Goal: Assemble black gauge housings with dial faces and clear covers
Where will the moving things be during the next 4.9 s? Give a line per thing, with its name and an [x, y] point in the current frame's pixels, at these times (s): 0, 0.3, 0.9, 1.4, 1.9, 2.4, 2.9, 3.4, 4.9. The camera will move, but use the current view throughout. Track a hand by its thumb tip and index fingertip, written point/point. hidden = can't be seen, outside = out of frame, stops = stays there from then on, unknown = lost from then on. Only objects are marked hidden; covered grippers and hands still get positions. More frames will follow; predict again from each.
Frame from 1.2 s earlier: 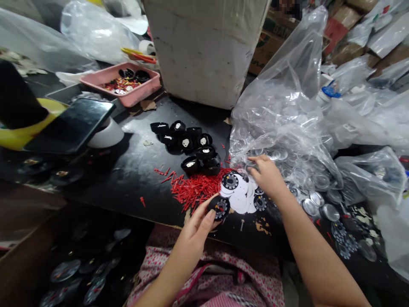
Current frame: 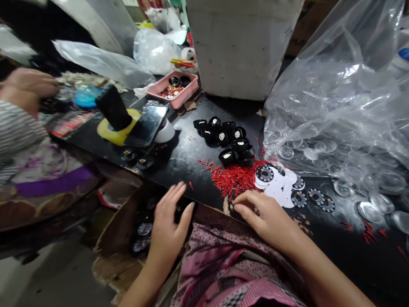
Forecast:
black gauge housing: [227, 156] [222, 156] [243, 207] [240, 191] [253, 198] [242, 217] [228, 199] [230, 196] [244, 196]
black printed dial face: [265, 173] [265, 173] [264, 172] [265, 186] [255, 200] [241, 198] [228, 197] [230, 196] [244, 193]
left hand: [193, 204]/[187, 185] [231, 158]/[223, 140] [237, 198]/[238, 188] [233, 182]/[246, 182] [253, 199]/[256, 186] [241, 220]/[243, 205] [227, 199]/[228, 191] [228, 198]/[229, 186] [247, 200]/[248, 189]
right hand: [239, 202]/[237, 206] [246, 203]/[243, 206] [265, 176]/[265, 163] [269, 184]/[263, 180] [259, 190]/[262, 191] [256, 213]/[249, 207] [244, 196]/[247, 201] [247, 196]/[249, 200] [252, 202]/[253, 207]

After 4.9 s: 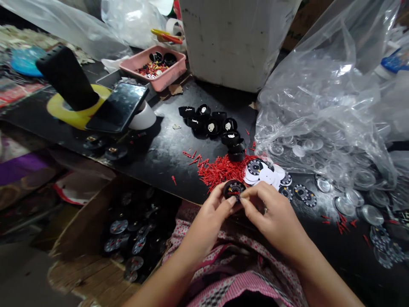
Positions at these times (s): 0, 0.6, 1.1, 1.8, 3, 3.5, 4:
black gauge housing: [235, 192] [240, 190] [231, 190] [250, 203] hidden hidden hidden
black gauge housing: hidden hidden hidden hidden [204, 123] [173, 132] hidden
left hand: [237, 196]/[239, 185] [237, 191]/[236, 180] [235, 184]/[238, 182] [258, 210]/[258, 188] [206, 122]/[205, 114] [180, 125]/[177, 120] [199, 147]/[190, 138]
right hand: [243, 199]/[243, 204] [253, 180]/[251, 184] [285, 150]/[282, 145] [256, 179]/[258, 199] [247, 204]/[243, 213] [242, 210]/[238, 219] [241, 210]/[237, 218]

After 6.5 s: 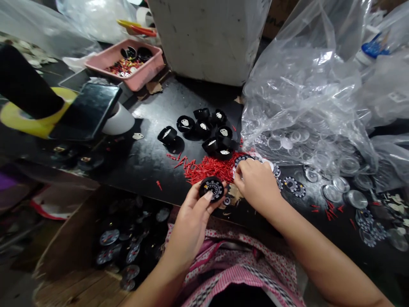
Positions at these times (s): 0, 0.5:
left hand: [212, 189]/[213, 181] [212, 184]/[214, 171]
right hand: [238, 171]/[240, 174] [236, 188]/[238, 193]

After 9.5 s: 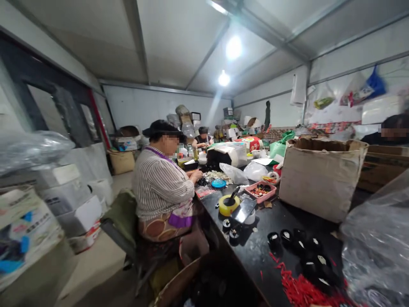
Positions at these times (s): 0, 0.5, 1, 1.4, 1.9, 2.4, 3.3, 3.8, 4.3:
black gauge housing: hidden outside outside outside [322, 303] outside outside outside outside
black printed dial face: hidden hidden hidden outside [322, 303] outside outside hidden hidden

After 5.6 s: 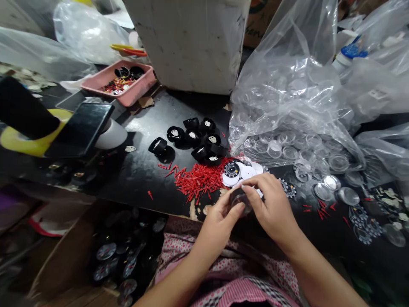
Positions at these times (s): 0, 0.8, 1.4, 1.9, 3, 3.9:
black gauge housing: [158, 147] [158, 147] [184, 192] [203, 201] [226, 197] [184, 200]
black printed dial face: [231, 170] [231, 170] [233, 170] [243, 172] [228, 198] [181, 198]
left hand: [243, 199]/[243, 186] [143, 197]/[140, 179] [169, 184]/[180, 181] [190, 192]/[207, 187] [226, 203]/[225, 185] [186, 203]/[188, 194]
right hand: [245, 188]/[244, 191] [213, 208]/[216, 216] [233, 177]/[234, 163] [251, 170]/[247, 169] [231, 193]/[239, 195] [214, 192]/[216, 196]

